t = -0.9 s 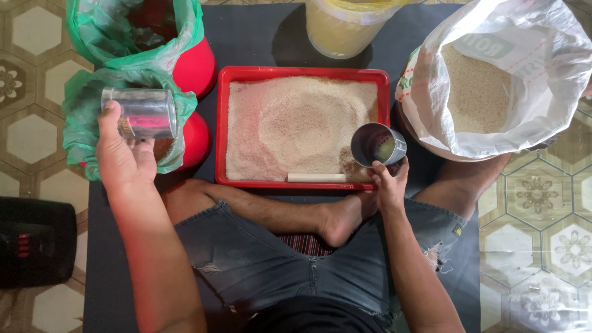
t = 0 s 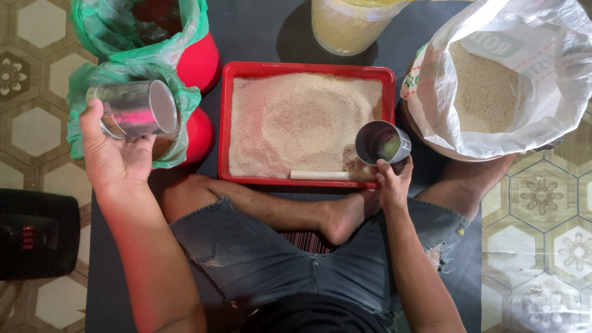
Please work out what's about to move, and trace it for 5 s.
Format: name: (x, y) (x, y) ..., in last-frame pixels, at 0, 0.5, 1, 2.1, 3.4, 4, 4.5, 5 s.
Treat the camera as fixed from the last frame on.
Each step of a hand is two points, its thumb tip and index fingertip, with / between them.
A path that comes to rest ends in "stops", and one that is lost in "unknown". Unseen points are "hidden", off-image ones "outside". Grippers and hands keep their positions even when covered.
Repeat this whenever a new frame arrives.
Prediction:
small shiny metal cup: (133, 109) (131, 110) (130, 112) (282, 145) (285, 131) (281, 143) (327, 128) (309, 139)
large dark metal cup: (383, 144) (383, 145) (382, 145) (381, 147) (377, 119) (345, 132) (361, 134) (369, 120)
left hand: (95, 100)/(107, 99) (93, 101)/(105, 97) (95, 107)/(110, 101) (278, 130)/(265, 138) (303, 134)/(270, 132) (299, 153)/(261, 136) (334, 137)/(313, 122) (316, 158)/(321, 156)
right hand: (381, 160)/(402, 149) (382, 161)/(402, 150) (381, 161)/(402, 150) (362, 166)/(413, 150) (356, 135)/(405, 125) (328, 157)/(369, 127) (350, 141)/(363, 137) (367, 135)/(391, 127)

